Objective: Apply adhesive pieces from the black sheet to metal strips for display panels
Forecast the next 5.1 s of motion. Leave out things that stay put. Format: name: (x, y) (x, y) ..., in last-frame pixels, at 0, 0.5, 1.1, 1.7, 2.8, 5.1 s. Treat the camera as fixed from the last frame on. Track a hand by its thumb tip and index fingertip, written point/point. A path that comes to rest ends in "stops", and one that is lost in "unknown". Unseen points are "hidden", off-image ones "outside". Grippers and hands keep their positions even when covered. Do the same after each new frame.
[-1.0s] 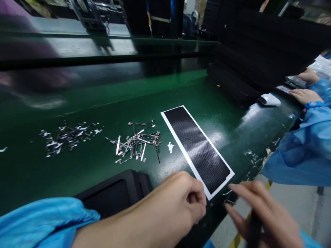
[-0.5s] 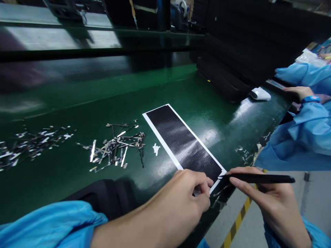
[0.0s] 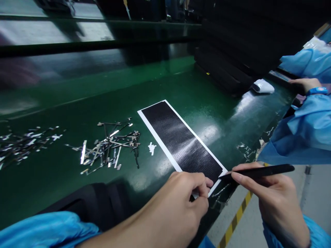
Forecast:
black tweezers: (258, 172) (259, 169) (262, 172) (258, 174) (260, 179) hidden
left hand: (207, 202)/(201, 208) (211, 202)/(201, 205) (207, 197)/(201, 202) (210, 197)/(205, 213) (211, 196)/(204, 202) (212, 192)/(204, 203)
right hand: (234, 172)/(233, 173) (240, 169)/(237, 172) (243, 172)/(239, 174) (233, 174)/(233, 176) (244, 173)/(234, 168) unknown

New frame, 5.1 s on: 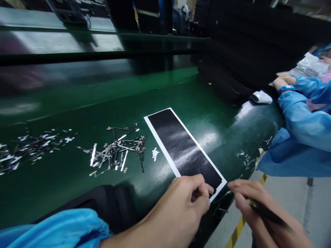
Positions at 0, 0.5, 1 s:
left hand: (214, 198)/(206, 209) (167, 226)/(163, 232) unknown

